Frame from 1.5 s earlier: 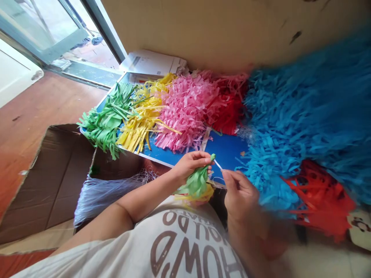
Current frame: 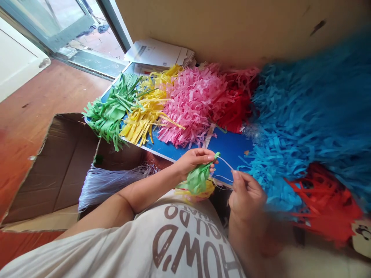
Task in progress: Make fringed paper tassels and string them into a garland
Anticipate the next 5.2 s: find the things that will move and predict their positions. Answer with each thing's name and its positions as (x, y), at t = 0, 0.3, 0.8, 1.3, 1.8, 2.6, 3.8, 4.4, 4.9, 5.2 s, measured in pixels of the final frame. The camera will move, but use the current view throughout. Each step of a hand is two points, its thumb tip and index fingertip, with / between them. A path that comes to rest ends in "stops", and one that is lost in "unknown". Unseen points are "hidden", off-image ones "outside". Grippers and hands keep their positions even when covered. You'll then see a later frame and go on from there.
green paper tassel: (198, 178) (199, 178) (193, 192) (186, 170) (189, 166) (191, 165) (192, 183) stops
white string: (227, 164) (227, 165) (221, 166) (339, 205) (233, 201) stops
orange fringed paper tassel: (328, 203) (328, 203) (328, 203) (328, 203) (333, 198) outside (212, 133) (212, 144) (223, 146) (228, 158)
left hand: (217, 158)/(213, 157) (218, 159)/(214, 157) (223, 176)/(220, 171) (213, 190)/(214, 193) (229, 199)/(231, 199) (232, 198)/(233, 198) (211, 123)/(226, 126) (206, 151)/(216, 142) (211, 147)/(222, 141) (217, 160)/(224, 156)
right hand: (235, 173)/(231, 173) (232, 173)/(230, 173) (223, 170)/(221, 173) unknown

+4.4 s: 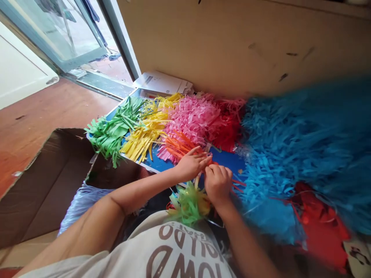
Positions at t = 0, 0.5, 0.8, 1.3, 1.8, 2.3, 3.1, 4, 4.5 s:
orange fringed paper tassel: (210, 163) (221, 165) (226, 177) (220, 171) (220, 168) (220, 168) (223, 168) (226, 169) (222, 167)
left hand: (204, 169)/(213, 161) (208, 165)/(219, 161) (214, 179)/(220, 174) (207, 174)/(212, 173) (210, 165)/(209, 163) (209, 163)/(205, 165) (212, 166)/(218, 162) (215, 167)/(216, 169) (212, 164)/(207, 166)
right hand: (207, 172)/(204, 171) (218, 165)/(225, 153) (285, 205)/(284, 200) (222, 185)/(223, 177) (230, 171)/(229, 176) (229, 169)/(230, 177) (227, 170)/(230, 176) (230, 175)/(228, 175) (231, 170)/(232, 176)

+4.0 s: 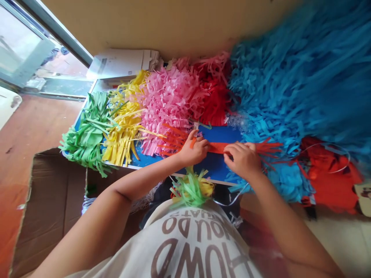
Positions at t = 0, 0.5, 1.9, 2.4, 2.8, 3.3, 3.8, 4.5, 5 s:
orange fringed paper tassel: (217, 148) (213, 147) (213, 145) (210, 144) (213, 144) (214, 145) (213, 144) (213, 146) (213, 149)
left hand: (206, 149)/(209, 149) (202, 145)/(199, 149) (209, 150)/(207, 147) (203, 145)/(204, 144) (202, 143)/(201, 143) (201, 143)/(197, 144) (207, 146)/(208, 148) (205, 144)/(203, 145) (202, 146)/(199, 147)
right hand: (224, 153)/(223, 152) (225, 145)/(228, 152) (222, 145)/(221, 149) (216, 146)/(217, 146) (223, 144)/(224, 146) (227, 143)/(230, 147) (220, 145)/(217, 148) (223, 146)/(222, 149) (226, 148)/(227, 151)

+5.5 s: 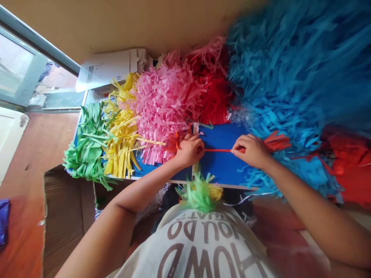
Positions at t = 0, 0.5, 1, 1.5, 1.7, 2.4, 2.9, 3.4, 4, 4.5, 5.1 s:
orange fringed paper tassel: (218, 151) (216, 149) (219, 161) (204, 195) (202, 200) (183, 183) (188, 194) (193, 190) (193, 181) (198, 178) (208, 176)
left hand: (204, 149)/(204, 148) (215, 152)/(212, 152) (214, 161)/(219, 158) (211, 173)/(213, 168) (213, 172)/(216, 169) (187, 151)/(186, 151) (205, 172)/(207, 167) (209, 173)/(211, 170) (209, 174)/(210, 167) (213, 176)/(217, 175) (226, 172)/(231, 171)
right hand: (233, 149)/(235, 150) (220, 149)/(221, 153) (220, 166)/(217, 165) (217, 170)/(218, 160) (217, 168)/(219, 159) (240, 124)/(237, 127) (213, 165)/(214, 161) (217, 171)/(224, 164) (218, 171)/(221, 162) (223, 169)/(222, 165) (234, 168)/(230, 166)

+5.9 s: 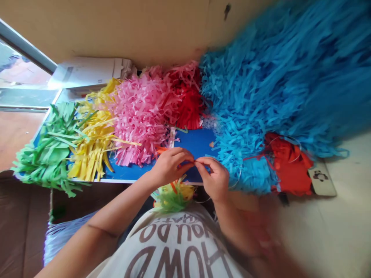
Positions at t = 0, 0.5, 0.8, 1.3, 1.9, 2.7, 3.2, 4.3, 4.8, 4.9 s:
white string: (240, 171) (240, 171) (246, 164) (180, 173) (177, 183) (173, 187) hidden (288, 177) stops
orange fringed paper tassel: (180, 168) (169, 177) (173, 186) (162, 195) (159, 196) (172, 182) hidden (176, 197) stops
left hand: (194, 163)/(193, 162) (183, 162)/(180, 165) (189, 168)/(188, 168) (172, 172)/(174, 168) (172, 175)/(175, 172) (185, 181)/(181, 178) unknown
right hand: (195, 163)/(192, 163) (296, 161)/(289, 159) (304, 157)/(300, 155) (184, 173)/(188, 162) (181, 177)/(188, 168) (193, 176)/(194, 177) unknown

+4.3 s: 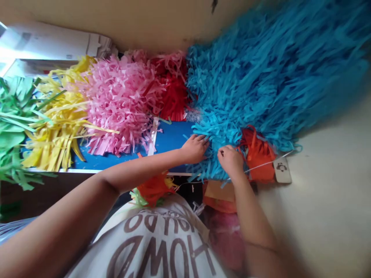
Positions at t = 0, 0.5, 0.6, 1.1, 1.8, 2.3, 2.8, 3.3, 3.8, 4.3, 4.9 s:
blue fringed paper sheet: (214, 158) (214, 158) (214, 158) (214, 158) (214, 158) (214, 158) (220, 159) (221, 159) (221, 160) (221, 160) (256, 152)
left hand: (206, 157)/(210, 142) (207, 164)/(208, 155) (209, 163)/(207, 156) (209, 150)/(203, 151) (208, 146)/(205, 147) (215, 147)/(214, 148) (221, 147)/(213, 150) (217, 147)/(214, 150) (218, 148)/(214, 150) (220, 150)/(213, 145) (223, 163)/(220, 155)
right hand: (221, 151)/(219, 153) (217, 148)/(216, 149) (218, 148)/(217, 149) (220, 148)/(219, 149) (219, 149)/(220, 149) (222, 150)/(221, 151) (223, 150)/(223, 150) (223, 150)/(223, 150) (224, 150)/(224, 150) (226, 150)/(225, 153) (296, 139)/(295, 135)

